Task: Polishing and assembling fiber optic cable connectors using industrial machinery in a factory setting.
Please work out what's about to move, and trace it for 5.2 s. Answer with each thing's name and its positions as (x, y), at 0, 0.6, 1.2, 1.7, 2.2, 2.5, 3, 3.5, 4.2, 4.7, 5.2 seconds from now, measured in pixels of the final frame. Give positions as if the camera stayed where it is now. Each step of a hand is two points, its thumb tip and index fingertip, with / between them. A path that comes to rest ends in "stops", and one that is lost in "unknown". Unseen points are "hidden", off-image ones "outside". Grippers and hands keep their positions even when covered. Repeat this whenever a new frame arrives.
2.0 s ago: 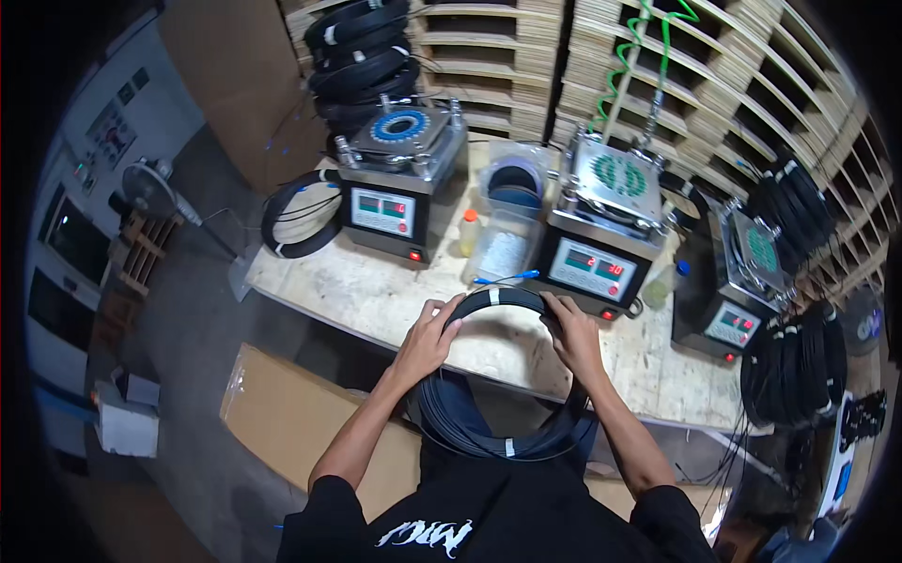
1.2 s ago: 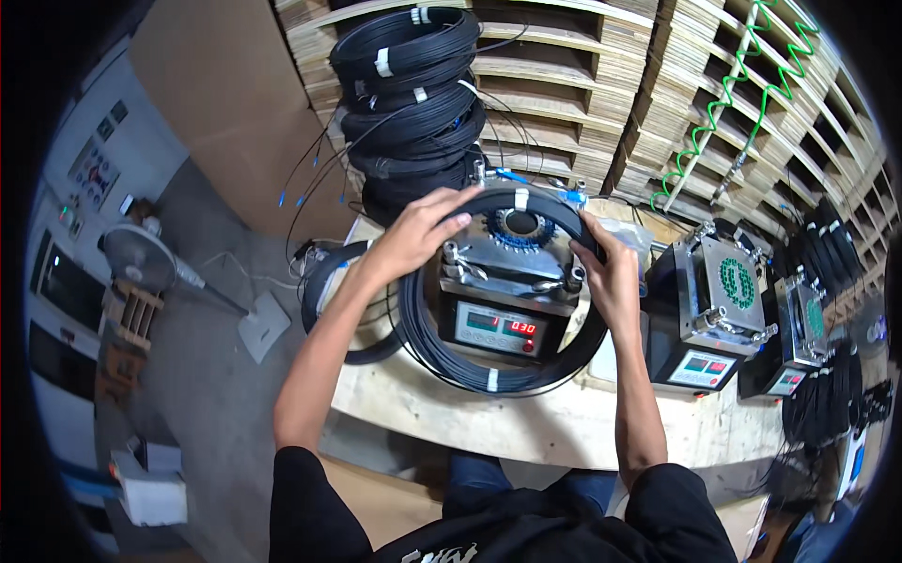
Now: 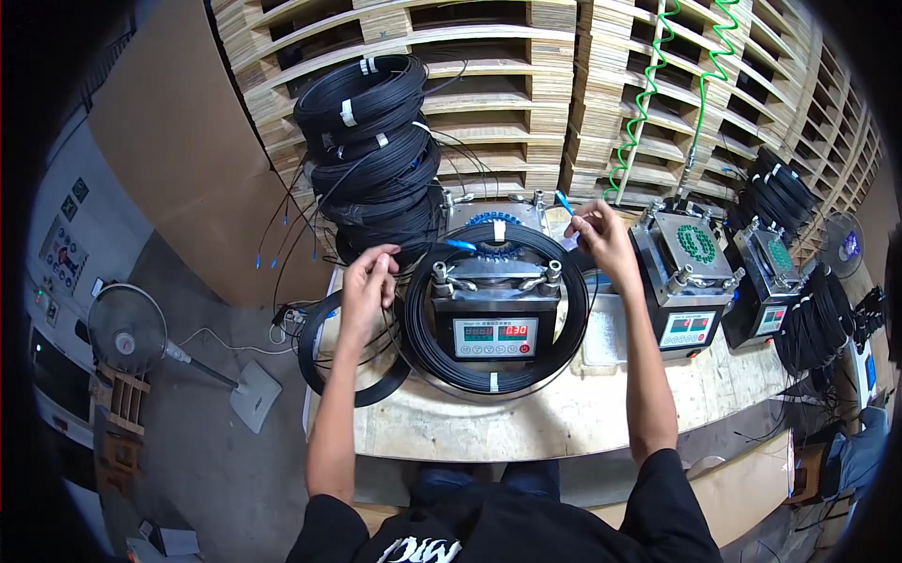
left hand: (384, 254)/(396, 245) (470, 193)/(472, 189) (474, 211)/(470, 205) (470, 210)/(466, 204) (472, 210)/(469, 204) (468, 210)/(465, 203) (475, 207)/(471, 201) (481, 211)/(479, 201) (480, 212)/(479, 202) (488, 206)/(489, 202) (487, 221)/(484, 209)
right hand: (573, 218)/(574, 219) (524, 195)/(518, 189) (514, 211)/(516, 207) (510, 211)/(512, 205) (509, 208)/(506, 210) (504, 208)/(501, 205) (506, 213)/(508, 210) (511, 211)/(518, 213) stops

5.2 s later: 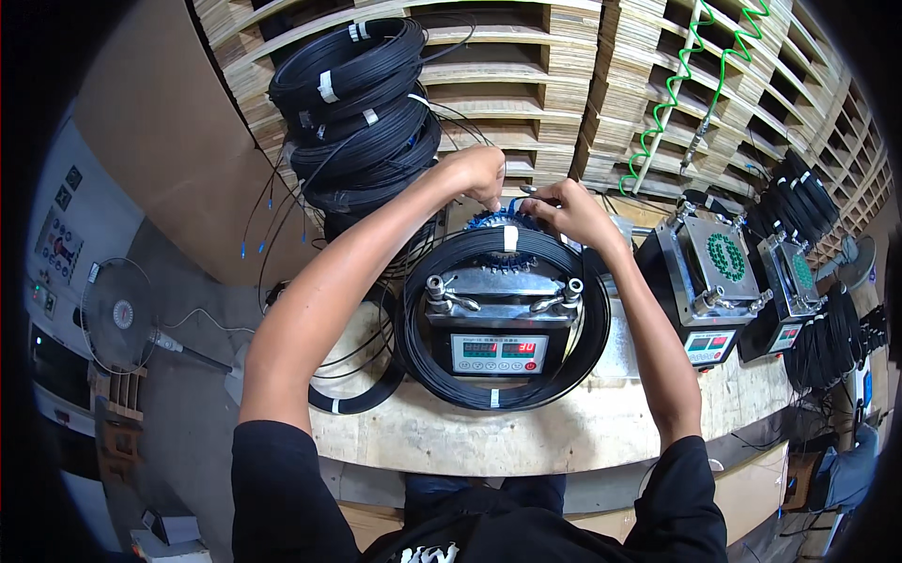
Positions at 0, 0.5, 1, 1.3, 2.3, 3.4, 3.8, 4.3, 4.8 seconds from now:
left hand: (491, 213)/(488, 198) (474, 143)/(474, 165) (432, 148)/(480, 181) (436, 152)/(480, 182) (438, 156)/(480, 180) (441, 165)/(443, 174) (434, 170)/(440, 175) (427, 168)/(439, 169) (423, 192)/(418, 169)
right hand: (526, 205)/(529, 208) (556, 153)/(549, 179) (559, 153)/(543, 173) (574, 183)/(566, 182) (574, 172)/(561, 181) (569, 175)/(566, 189) (571, 178)/(570, 191) (572, 177)/(571, 190) (574, 178)/(570, 180)

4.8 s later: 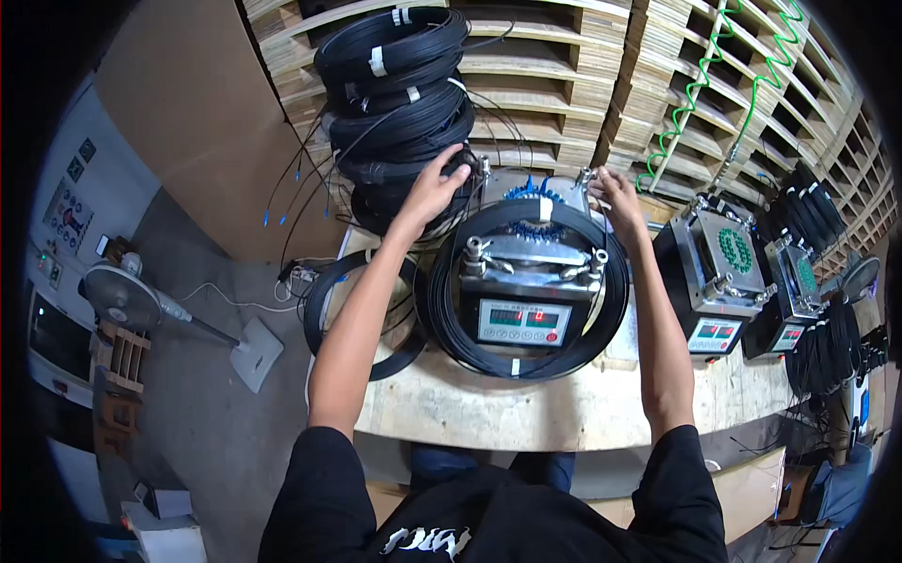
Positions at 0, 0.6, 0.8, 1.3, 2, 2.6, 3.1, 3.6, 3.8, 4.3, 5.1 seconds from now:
metal clamp lever: (485, 259) (479, 258) (471, 257) (463, 259) (461, 256) (461, 257) (460, 255) (461, 257) (460, 256) stops
metal clamp lever: (586, 267) (589, 269) (587, 268) (588, 269) (593, 277) (603, 272) (605, 275) stops
left hand: (463, 168)/(458, 146) (492, 273)/(472, 270) (480, 268)/(462, 268) (462, 276)/(455, 259) (451, 267)/(451, 262) stops
right hand: (602, 169)/(597, 172) (583, 284)/(583, 263) (574, 288)/(578, 266) (574, 290)/(580, 265) (579, 288)/(596, 282) (616, 275)/(616, 294) (627, 273)/(627, 271) (615, 280)/(615, 282) (615, 279)/(614, 280) (520, 378)/(551, 336) (514, 381)/(544, 336)

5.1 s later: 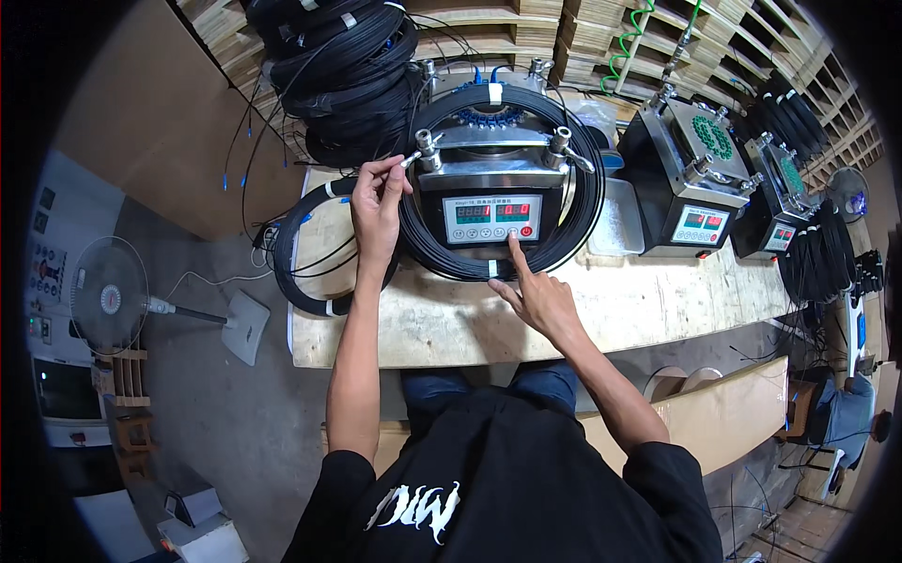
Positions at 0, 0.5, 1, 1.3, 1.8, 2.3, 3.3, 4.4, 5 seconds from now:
left hand: (399, 168)/(403, 161) (401, 168)/(399, 160) (367, 153)/(376, 138) (387, 235)/(383, 227) (432, 252)/(397, 237) (453, 262)/(383, 231) (404, 168)/(400, 167) (394, 66)/(401, 76) (410, 68)/(420, 71)
right hand: (492, 287)/(517, 236) (577, 178)/(568, 177) (590, 132)/(570, 126) (595, 209)/(581, 196) (552, 229)/(597, 203) (562, 209)/(600, 182) (576, 160)/(582, 167) (574, 82)/(582, 108) (542, 58)/(540, 72)

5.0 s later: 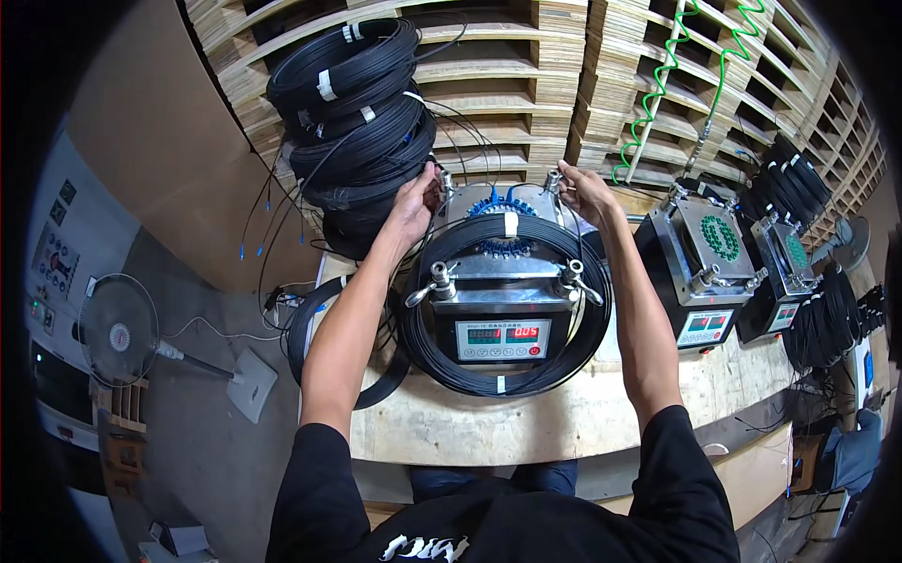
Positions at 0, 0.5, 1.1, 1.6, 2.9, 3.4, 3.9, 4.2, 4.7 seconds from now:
metal clamp lever: (586, 289) (586, 289) (586, 289) (586, 289) (586, 289) (586, 289) (586, 289) (586, 289) (571, 278)
left hand: (430, 168)/(439, 171) (439, 169)/(421, 136) (444, 181)/(439, 160) (454, 178)/(450, 169) (412, 219)/(419, 219) (448, 198)/(450, 196) (450, 200)/(443, 194) (448, 190)/(455, 168) (454, 166)/(467, 164)
right hand: (559, 162)/(556, 177) (565, 166)/(562, 173) (553, 179)/(547, 167) (552, 179)/(549, 174) (591, 217)/(588, 218) (546, 193)/(554, 205) (545, 196)/(554, 201) (572, 226)/(589, 193) (546, 277)/(582, 199)

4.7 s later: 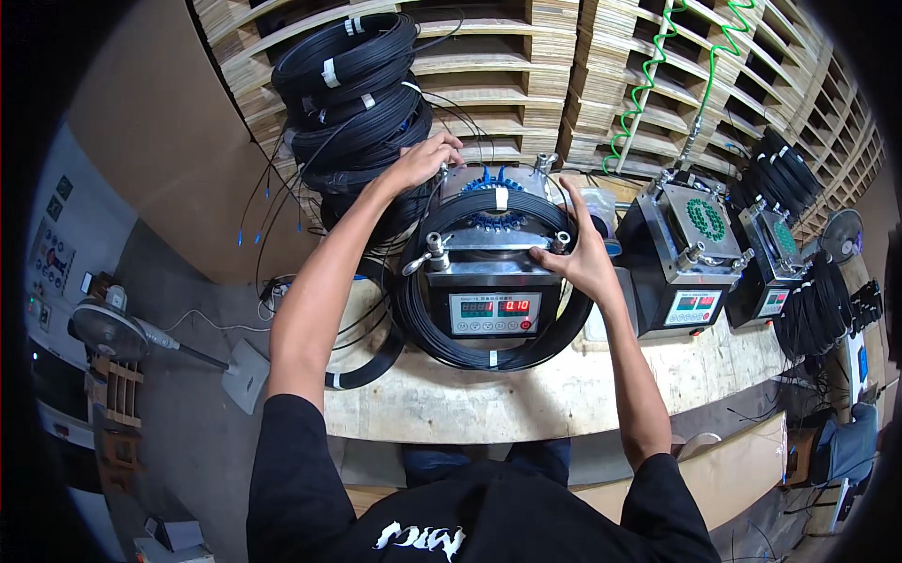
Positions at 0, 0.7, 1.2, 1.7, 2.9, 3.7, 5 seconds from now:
left hand: (448, 149)/(460, 148) (432, 176)/(425, 148) (462, 251)/(426, 185) (461, 250)/(419, 185) (428, 150)/(433, 156) (415, 162)/(420, 156) (423, 151)/(426, 151)
right hand: (535, 251)/(569, 177) (573, 190)/(572, 167) (549, 187)/(514, 158) (554, 193)/(515, 166) (560, 148)/(558, 159) (553, 152)/(548, 160) (576, 158)/(564, 153)

